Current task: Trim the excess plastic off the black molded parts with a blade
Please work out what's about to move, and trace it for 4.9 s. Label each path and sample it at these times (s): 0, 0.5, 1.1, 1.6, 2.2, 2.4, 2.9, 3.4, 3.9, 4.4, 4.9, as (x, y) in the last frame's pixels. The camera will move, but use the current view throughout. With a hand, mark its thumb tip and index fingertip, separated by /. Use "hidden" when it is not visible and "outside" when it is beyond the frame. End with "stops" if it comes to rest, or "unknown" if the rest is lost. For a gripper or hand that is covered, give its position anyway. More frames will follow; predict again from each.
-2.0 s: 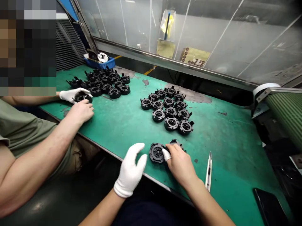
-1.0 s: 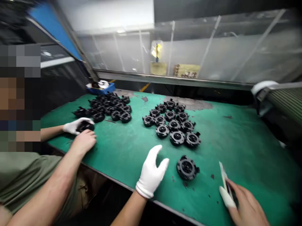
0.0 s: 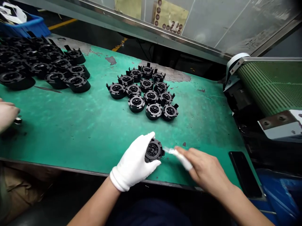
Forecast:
black round molded part: (153, 151) (143, 144) (146, 153) (141, 154) (132, 158) (131, 159) (131, 155) (139, 155) (139, 156) (137, 157) (136, 158)
silver utility knife: (174, 153) (182, 144) (162, 152) (179, 138) (145, 153) (174, 125) (148, 158) (148, 158) (147, 159) (148, 161) (144, 162)
left hand: (157, 160)/(154, 134) (125, 135)/(122, 118) (148, 163)/(146, 135) (136, 161)/(144, 140) (140, 166)/(128, 139) (139, 166)/(129, 139) (139, 169)/(126, 133) (153, 169)/(138, 138) (154, 168)/(140, 140) (152, 168)/(138, 141) (150, 168)/(137, 141)
right hand: (189, 157)/(178, 146) (193, 152)/(182, 142) (176, 160)/(165, 152) (193, 145)/(182, 138) (164, 156)/(152, 149) (186, 132)/(178, 126) (169, 163)/(154, 153) (168, 167)/(156, 154) (169, 168)/(156, 154) (168, 167)/(158, 157) (165, 165)/(153, 156)

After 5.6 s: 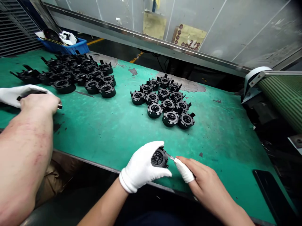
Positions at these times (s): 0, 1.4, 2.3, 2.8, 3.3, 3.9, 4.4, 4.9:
silver utility knife: (173, 159) (165, 161) (173, 157) (168, 163) (169, 161) (172, 157) (171, 152) (173, 161)
left hand: (170, 175)/(162, 143) (167, 164)/(157, 140) (170, 170)/(155, 141) (170, 168)/(156, 141) stops
right hand: (185, 170)/(174, 160) (178, 165)/(167, 157) (182, 165)/(173, 163) (178, 175)/(168, 170) (183, 169)/(172, 166) (186, 160)/(174, 157) (185, 155)/(173, 153) (186, 170)/(173, 165)

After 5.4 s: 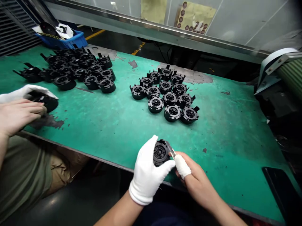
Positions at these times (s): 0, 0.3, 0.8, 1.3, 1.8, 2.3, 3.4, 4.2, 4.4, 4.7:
black round molded part: (161, 153) (165, 154) (166, 155) (165, 154) (164, 157) (167, 156) (164, 156) stops
silver utility knife: (172, 153) (177, 145) (178, 157) (180, 160) (174, 164) (181, 151) (176, 165) (175, 150) (176, 151) (177, 163)
left hand: (170, 163)/(155, 139) (170, 182)/(151, 153) (171, 169)/(161, 140) (173, 169)/(161, 141) (176, 168)/(159, 145) (171, 181)/(158, 155) (173, 168)/(160, 143) (171, 162)/(163, 146) (172, 163)/(162, 148) (176, 167)/(161, 151)
right hand: (177, 158)/(168, 153) (187, 157)/(174, 148) (195, 169)/(181, 156) (195, 178)/(180, 162) (184, 179)/(170, 172) (191, 159)/(178, 152) (187, 176)/(174, 168) (187, 158)/(178, 150) (188, 158)/(178, 151) (191, 172)/(180, 164)

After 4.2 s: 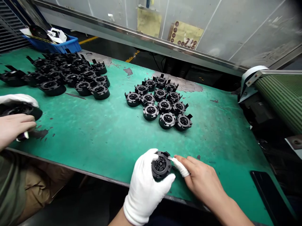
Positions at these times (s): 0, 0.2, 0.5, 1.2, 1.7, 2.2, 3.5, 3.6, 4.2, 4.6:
black round molded part: (161, 166) (160, 166) (161, 167) (161, 167) (158, 168) (158, 168) (162, 174) (162, 174) (161, 175) (153, 166)
silver utility knife: (172, 159) (172, 160) (173, 174) (174, 170) (176, 172) (172, 169) (173, 184) (173, 184) (173, 185) (180, 171)
left hand: (168, 173)/(159, 156) (169, 174)/(159, 158) (173, 178)/(158, 161) (170, 171)/(160, 162) (161, 180)/(159, 151) (161, 183)/(164, 152) (172, 189)/(158, 156) (172, 189)/(158, 156) (170, 186)/(161, 154) (158, 176)/(144, 143)
right hand: (183, 167)/(174, 159) (184, 168)/(175, 160) (188, 182)/(177, 174) (189, 181)/(179, 170) (187, 179)/(177, 172) (185, 171)/(176, 166) (187, 197)/(173, 194) (187, 196)/(173, 194) (192, 194)/(175, 188) (192, 180)/(179, 171)

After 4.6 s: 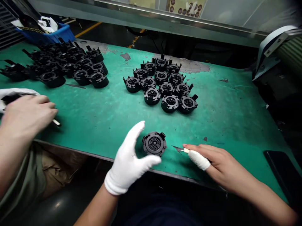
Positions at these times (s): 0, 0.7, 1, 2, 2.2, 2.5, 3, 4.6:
black round molded part: (154, 144) (156, 143) (158, 142) (155, 145) (156, 144) (157, 143) (158, 144) (155, 152)
silver utility knife: (184, 150) (170, 141) (169, 139) (171, 149) (171, 151) (171, 151) (169, 150) (237, 152)
left hand: (160, 154)/(144, 123) (163, 150)/(153, 128) (166, 151)/(153, 129) (158, 152)/(154, 127) (164, 153)/(155, 128) (164, 153)/(160, 127) (164, 157)/(164, 129) (163, 155)/(149, 133)
right hand: (196, 158)/(183, 150) (185, 143)/(172, 137) (185, 143)/(172, 135) (186, 157)/(172, 150) (188, 161)/(170, 152) (189, 159)/(170, 153) (187, 152)/(174, 156) (239, 157)/(220, 167)

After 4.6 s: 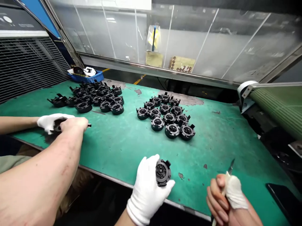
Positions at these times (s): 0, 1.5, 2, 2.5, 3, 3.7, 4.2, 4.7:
black round molded part: (162, 173) (153, 162) (171, 188) (176, 195) (175, 196) (173, 197) (181, 219) (158, 197)
silver utility knife: (228, 175) (176, 148) (196, 201) (203, 215) (183, 204) (192, 216) (197, 210) (173, 205)
left hand: (168, 177)/(157, 155) (162, 167)/(150, 149) (161, 182)/(165, 163) (182, 203)/(175, 186) (181, 203)/(172, 186) (178, 204)/(172, 186) outside/(173, 193) (164, 201)/(161, 183)
right hand: (230, 179)/(218, 190) (182, 153)/(176, 149) (179, 207)/(173, 185) (204, 219)/(187, 216) (189, 205)/(184, 225) (184, 214)/(177, 208) (181, 211)/(172, 209) (181, 212)/(170, 225)

